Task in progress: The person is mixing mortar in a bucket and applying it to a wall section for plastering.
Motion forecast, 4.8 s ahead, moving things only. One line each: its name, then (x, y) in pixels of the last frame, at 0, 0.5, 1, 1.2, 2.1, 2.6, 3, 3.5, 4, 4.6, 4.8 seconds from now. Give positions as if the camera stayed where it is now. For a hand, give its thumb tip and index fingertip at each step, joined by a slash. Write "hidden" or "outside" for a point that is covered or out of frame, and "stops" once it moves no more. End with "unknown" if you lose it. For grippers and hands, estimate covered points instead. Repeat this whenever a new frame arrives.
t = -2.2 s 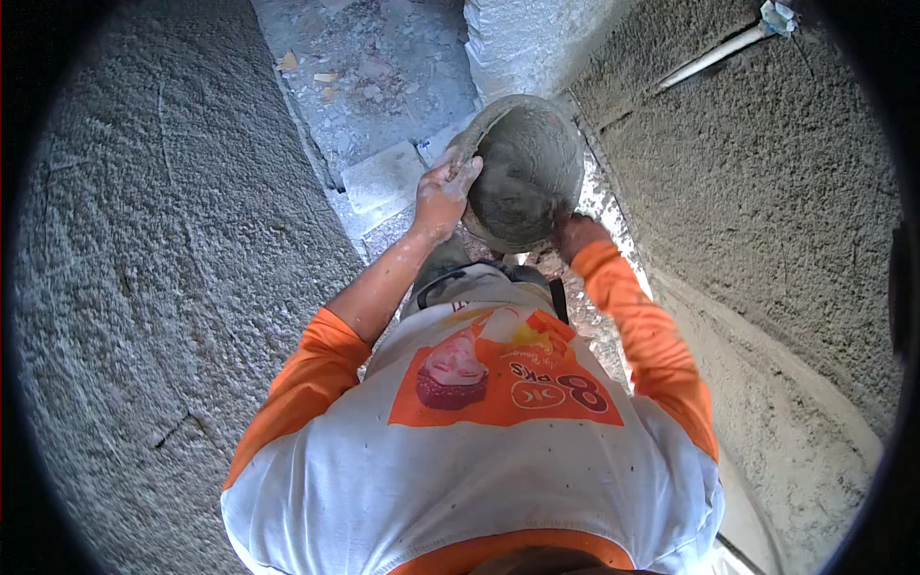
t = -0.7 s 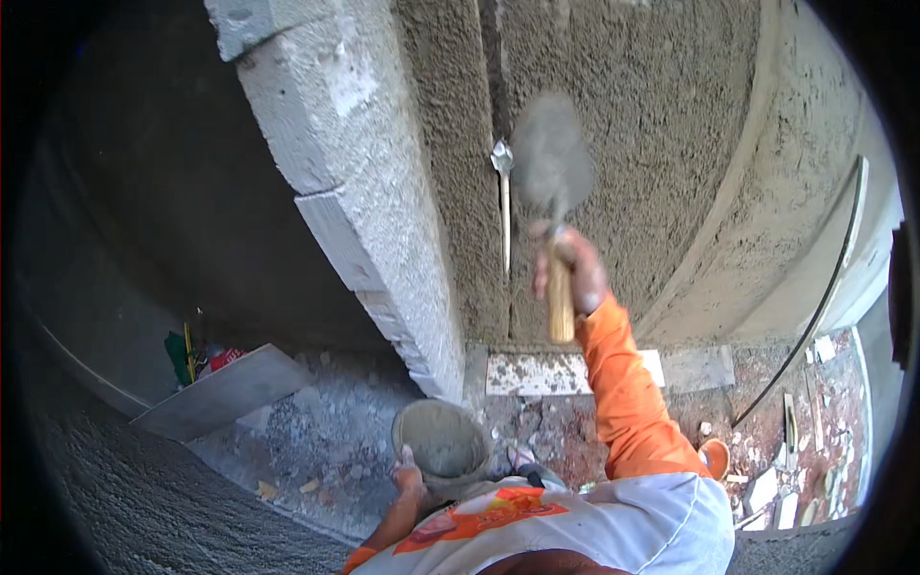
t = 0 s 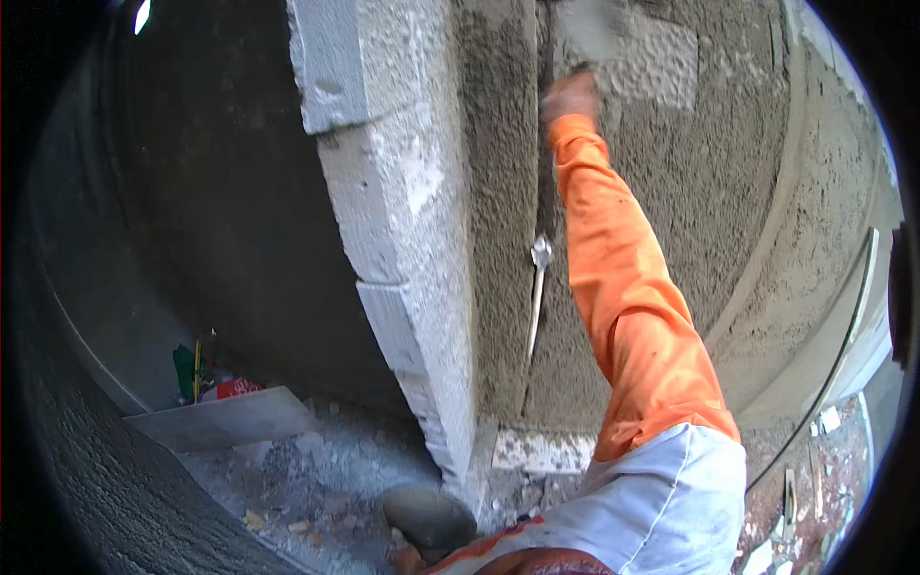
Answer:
mortar-coated bucket: (428, 520) (448, 530) (458, 507) (441, 509) (402, 554) (451, 530) (446, 504) (427, 551) (403, 553) (460, 514) (454, 505)
wooden-handled trowel: (586, 50) (484, 513) (488, 544) (485, 517) (500, 162) (478, 517) (486, 533) (685, 320) (455, 281) (487, 548) (479, 542)
left hand: (383, 538)/(384, 548) (412, 533)/(404, 532) (425, 515)/(422, 514) (401, 521)/(406, 527) (376, 567)/(371, 574) (420, 533)/(419, 530) (409, 521)/(413, 520) (394, 557)/(389, 569) (390, 557)/(391, 563) (441, 524)/(435, 520) (424, 518)/(423, 520)
right hand: (507, 107)/(523, 96) (506, 532)/(502, 521) (502, 542)/(488, 556) (501, 513)/(484, 525) (499, 212)/(512, 209) (495, 539)/(491, 533) (505, 532)/(483, 544) (658, 339)/(650, 311) (494, 316)/(503, 307) (490, 546)/(490, 554) (499, 539)/(481, 554)

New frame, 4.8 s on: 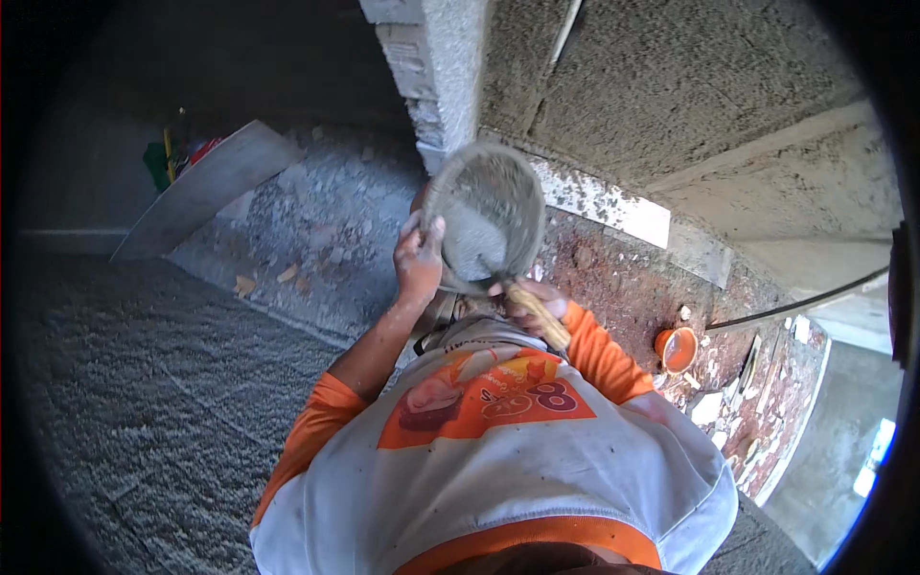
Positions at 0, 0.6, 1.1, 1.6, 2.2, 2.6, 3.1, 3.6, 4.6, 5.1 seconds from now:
mortar-coated bucket: (483, 217) (432, 259) (408, 268) (475, 243) (438, 227) (413, 275) (401, 264) (480, 252) (511, 245) (471, 289)
wooden-handled trowel: (499, 276) hidden outside (500, 244) (514, 196) hidden (508, 183) (499, 230) (627, 144) hidden
left hand: (442, 226)/(439, 229) (393, 266)/(386, 280) (373, 285)/(376, 295) (456, 244)/(451, 233) (391, 234)/(398, 244) (376, 283)/(372, 293) (364, 277)/(367, 281) (450, 251)/(448, 249) (485, 276)/(486, 276) (459, 324)/(455, 320)

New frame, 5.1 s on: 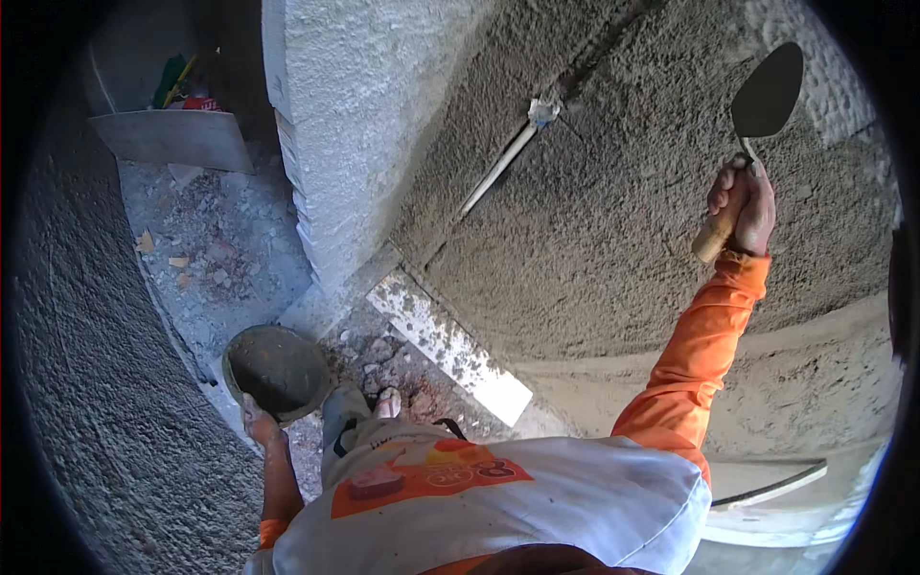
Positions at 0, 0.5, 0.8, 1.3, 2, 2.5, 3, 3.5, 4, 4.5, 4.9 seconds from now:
mortar-coated bucket: (276, 372) (280, 334) (275, 311) (272, 314) (297, 330) (379, 316) (375, 293) (389, 295) (393, 285) (395, 282) (391, 270)
wooden-handled trowel: (747, 144) (570, 159) (573, 147) (569, 127) (531, 242) (339, 314) (349, 308) (365, 316) (372, 303) (377, 298) (372, 288)
left hand: (249, 395)/(253, 390) (249, 346)/(248, 348) (244, 325)/(239, 330) (239, 321)/(239, 328) (264, 337)/(264, 338) (333, 341)/(324, 327) (325, 309)/(326, 299) (337, 328)/(335, 307) (344, 305)/(344, 291) (344, 300)/(346, 293) (344, 298)/(344, 278)
right hand: (731, 156)/(710, 149) (579, 161)/(586, 183) (576, 141)/(586, 171) (574, 113)/(576, 140) (521, 258)/(518, 261) (349, 343)/(356, 332) (385, 288)/(398, 274) (536, 125)/(540, 113) (556, 112)/(563, 106) (550, 112)/(560, 108) (556, 121)/(562, 113)

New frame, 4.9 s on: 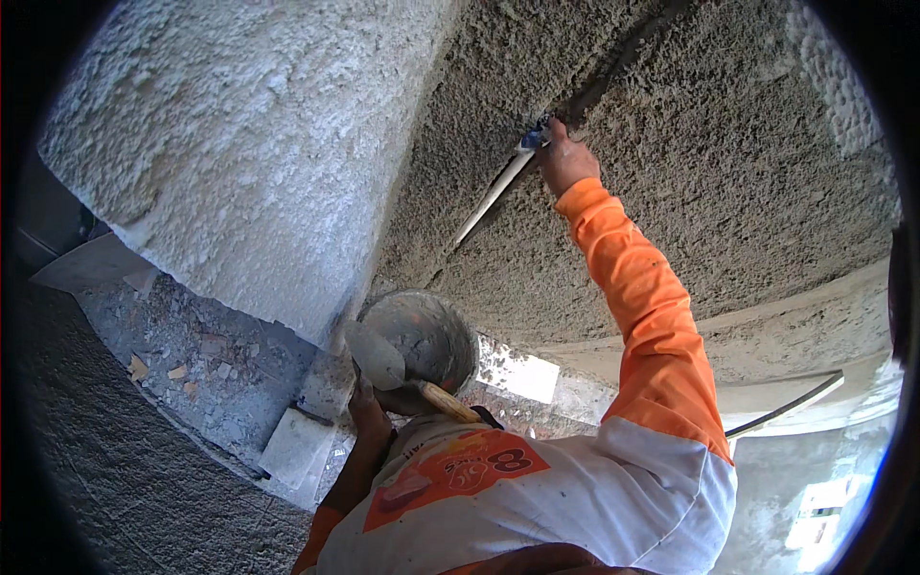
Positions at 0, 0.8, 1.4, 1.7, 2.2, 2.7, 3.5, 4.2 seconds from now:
mortar-coated bucket: (414, 348) (421, 351) (444, 379) (462, 413) (514, 445) (522, 442) (524, 482) (414, 434)
wooden-handled trowel: (402, 374) (410, 377) (431, 397) (502, 403) (521, 422) (514, 462) (496, 492) (569, 439)
left hand: (380, 395)/(371, 374) (371, 372)/(377, 367) (388, 390)/(394, 387) (422, 419)/(414, 407) (475, 459)/(467, 447) (485, 463)/(477, 451) (509, 484)/(498, 484) (370, 429)/(357, 433)
right hand: (553, 144)/(556, 130) (479, 358)/(491, 334) (459, 441)/(461, 426) (519, 430)/(516, 418) (527, 454)/(522, 438) (535, 473)/(530, 455) (510, 508)/(498, 499) (578, 448)/(556, 443)

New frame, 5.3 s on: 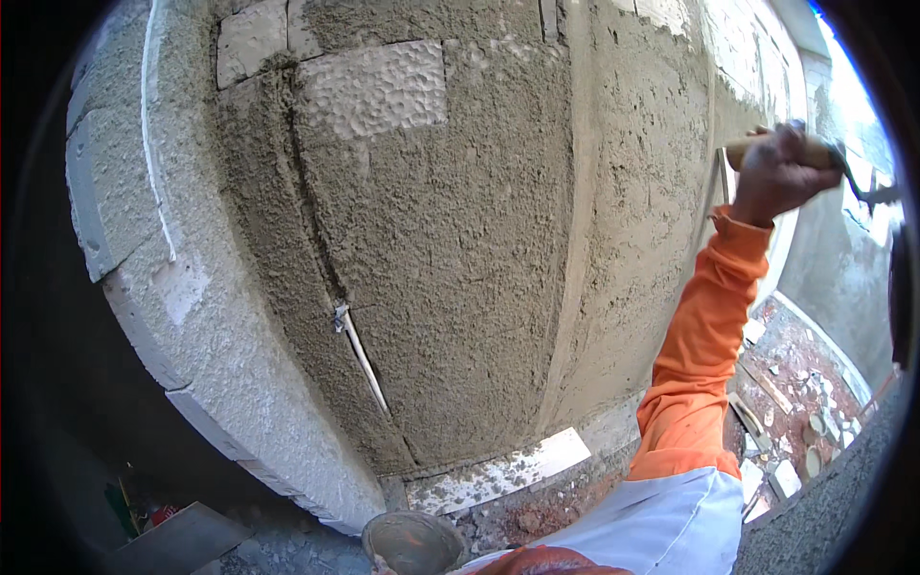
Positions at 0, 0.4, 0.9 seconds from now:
mortar-coated bucket: (414, 543) (451, 514) (520, 475)
wooden-handled trowel: (845, 175) (483, 295) (528, 458)
left hand: (378, 547)/(392, 559) (413, 527)/(429, 544) (487, 482)/(487, 490)
right hand: (787, 122)/(816, 145) (512, 339)/(505, 324) (554, 466)/(549, 461)

